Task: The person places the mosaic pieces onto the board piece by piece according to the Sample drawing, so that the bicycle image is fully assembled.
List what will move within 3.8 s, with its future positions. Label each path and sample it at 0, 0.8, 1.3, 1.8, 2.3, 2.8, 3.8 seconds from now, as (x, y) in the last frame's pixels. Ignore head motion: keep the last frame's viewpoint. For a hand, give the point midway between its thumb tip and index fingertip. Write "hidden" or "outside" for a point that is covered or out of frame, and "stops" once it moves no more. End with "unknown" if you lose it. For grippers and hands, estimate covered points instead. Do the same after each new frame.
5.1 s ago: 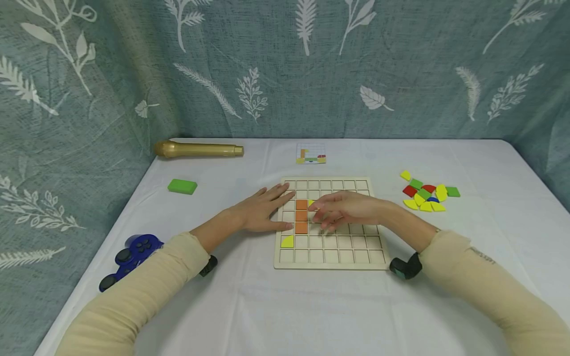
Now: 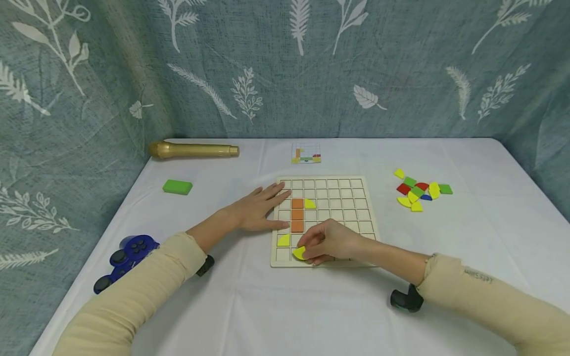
yellow quarter-circle tile: (300, 253) (285, 251) stops
right hand: (289, 250) (276, 245) (273, 243) (274, 240) (317, 214) (373, 186) (400, 190)

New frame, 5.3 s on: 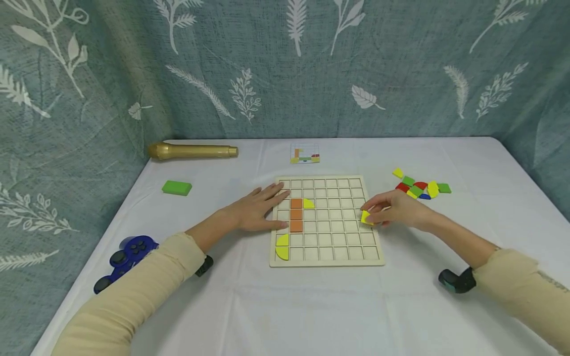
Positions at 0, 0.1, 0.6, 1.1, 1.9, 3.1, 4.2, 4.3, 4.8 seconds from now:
yellow quarter-circle tile: (366, 218) (355, 221) (314, 235) (296, 240) stops
yellow quarter-circle tile: (402, 201) (402, 201) (402, 201) (402, 201) (402, 201) (402, 201) (386, 197) (384, 197) (383, 191)
right hand: (350, 214) (341, 218) (301, 232) (285, 236) (317, 214) (395, 190) (372, 194) (370, 194) (367, 193)

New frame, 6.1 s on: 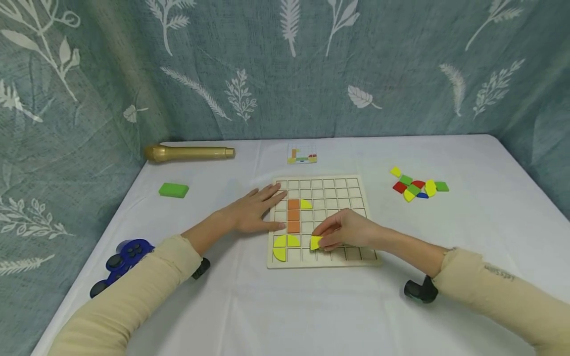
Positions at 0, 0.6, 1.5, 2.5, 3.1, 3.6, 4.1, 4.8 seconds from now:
yellow quarter-circle tile: (315, 242) (297, 253) stops
right hand: (305, 238) (287, 248) (282, 243) (357, 208) (408, 187) (428, 174) (428, 175) (421, 182)

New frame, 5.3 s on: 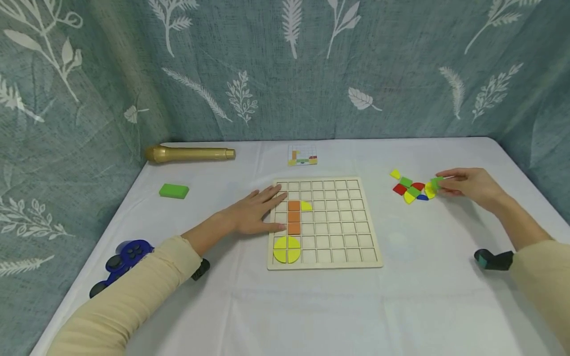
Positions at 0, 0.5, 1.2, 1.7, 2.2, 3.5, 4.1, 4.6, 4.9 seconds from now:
green square tile: (436, 184) (397, 196) (344, 226) (317, 238) (310, 241) stops
right hand: (419, 180) (383, 191) (333, 222) (308, 233) (300, 235) (379, 185) (408, 177) (397, 182) (391, 188)

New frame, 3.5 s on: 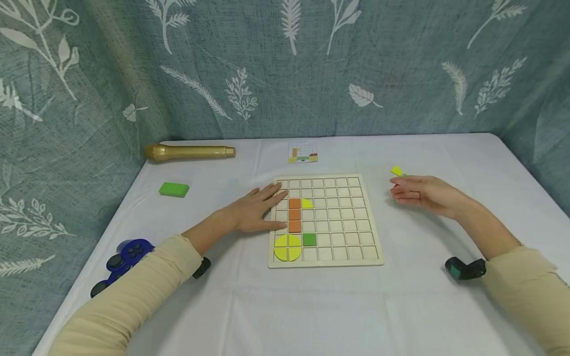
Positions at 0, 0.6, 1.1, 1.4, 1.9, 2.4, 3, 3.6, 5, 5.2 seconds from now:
green square tile: (414, 189) (414, 189) (414, 189) (409, 192) (408, 194) (410, 188) (386, 201) (341, 228) (324, 239) (324, 239)
right hand: (380, 182) (409, 175) (398, 179) (392, 186) (389, 189) (393, 185) (370, 196) (328, 223) (316, 219) (330, 206)

